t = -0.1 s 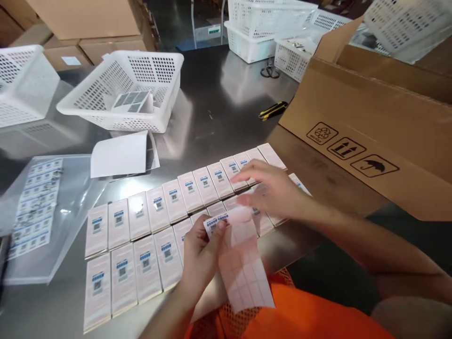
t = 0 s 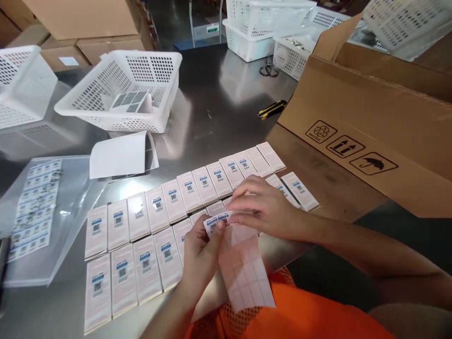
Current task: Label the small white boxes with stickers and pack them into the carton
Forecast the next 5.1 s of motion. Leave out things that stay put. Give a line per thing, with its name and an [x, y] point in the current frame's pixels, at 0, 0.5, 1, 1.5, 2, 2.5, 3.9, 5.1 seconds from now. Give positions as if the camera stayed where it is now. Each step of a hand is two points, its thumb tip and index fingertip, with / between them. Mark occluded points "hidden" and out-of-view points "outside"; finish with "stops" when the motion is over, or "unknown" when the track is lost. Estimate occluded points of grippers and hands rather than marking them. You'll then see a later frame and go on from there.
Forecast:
pink sticker backing sheet: [242, 261] [248, 264] [245, 260] [246, 262] [246, 262] [244, 263] [251, 280] [237, 266]
blue QR code sticker: [222, 218] [246, 223] [259, 157] [258, 158] [256, 159] [254, 161] [263, 159] [263, 159]
blue QR code sticker: [212, 224] hidden hidden hidden hidden hidden hidden [270, 154]
left hand: [221, 219]/[221, 231] [219, 218]/[217, 234] [220, 220]/[218, 234] [221, 221]/[218, 235] [222, 221]/[219, 235] [219, 220]/[219, 234] [217, 219]/[209, 241] [212, 222]/[211, 228]
right hand: [231, 216]/[229, 207] [245, 219]/[246, 220] [256, 153]/[259, 156] [257, 156]/[259, 160] [257, 156]/[257, 159] [257, 159]/[265, 137] [250, 265]/[244, 260] [265, 153]/[267, 152]

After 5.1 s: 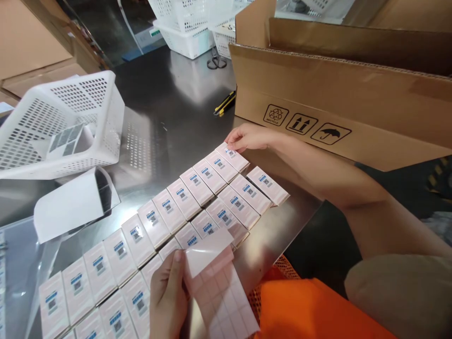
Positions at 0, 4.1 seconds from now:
left hand: [181, 250]/[188, 251] [10, 315]/[24, 320]
right hand: [224, 153]/[228, 151] [240, 162]/[237, 148]

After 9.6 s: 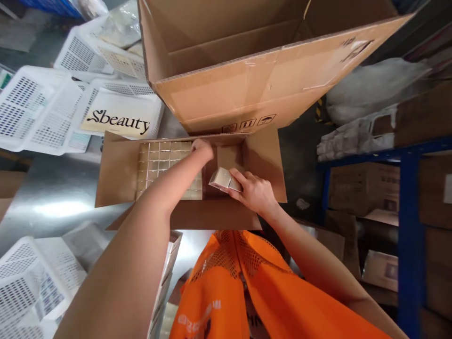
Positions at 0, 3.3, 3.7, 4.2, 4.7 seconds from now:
bunch of small white boxes: [225, 181] [217, 203] [221, 192] [219, 190] [224, 190]
small white box: hidden [158, 247] [158, 247] [158, 247] [154, 258]
right hand: [225, 189]/[231, 171] [199, 260]/[183, 251] [211, 198]/[209, 179] [211, 196]/[212, 185] [220, 198]/[218, 178]

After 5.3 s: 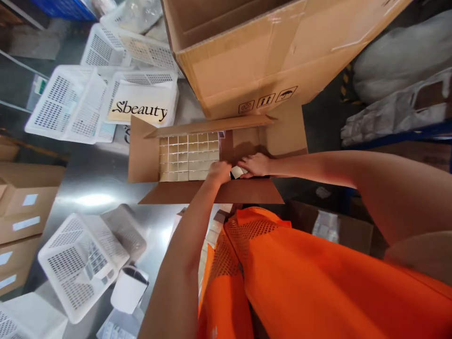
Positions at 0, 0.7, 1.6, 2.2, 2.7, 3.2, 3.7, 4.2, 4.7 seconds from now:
bunch of small white boxes: [240, 172] [233, 153] [229, 152] hidden hidden hidden hidden hidden hidden
small white box: [205, 200] [227, 174] hidden hidden hidden hidden hidden hidden hidden
bunch of small gold-topped white boxes: [217, 228] [217, 228] [217, 228] [218, 228] [224, 210] [219, 205] [215, 215] [207, 231] [211, 222]
bunch of small gold-topped white boxes: [206, 255] [206, 255] [206, 255] [206, 255] [210, 242] [212, 236] [211, 241] stops
left hand: [226, 176]/[228, 172] [231, 173]/[221, 171] [152, 290]/[142, 297] [203, 287]/[187, 281] [203, 274]/[194, 267] [211, 266]/[203, 260] [201, 289]/[191, 281] [206, 298]/[200, 288] [203, 297]/[196, 290]
right hand: [241, 177]/[240, 165] [237, 158]/[227, 149] [224, 159]/[228, 148] [219, 251]/[211, 234] [232, 214]/[218, 198] [220, 209]/[208, 208] [223, 219]/[200, 221] [217, 246]/[201, 238] [204, 253]/[199, 229]

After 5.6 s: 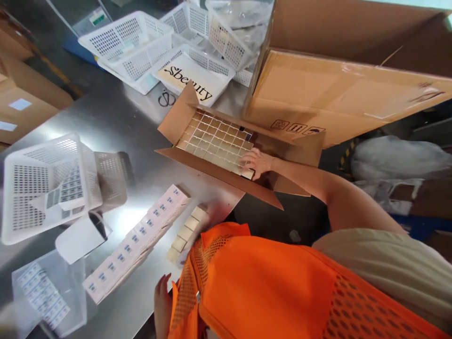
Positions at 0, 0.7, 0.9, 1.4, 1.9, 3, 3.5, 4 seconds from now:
bunch of small gold-topped white boxes: [193, 223] [193, 223] [193, 223] [187, 230] hidden hidden [269, 147] [260, 157]
left hand: [173, 287]/[170, 276] [162, 251]/[165, 246] [165, 246]/[168, 243] [163, 251]/[169, 250] unknown
right hand: [246, 176]/[245, 165] [251, 151]/[253, 153] [251, 149]/[258, 144] [197, 235]/[180, 230] unknown

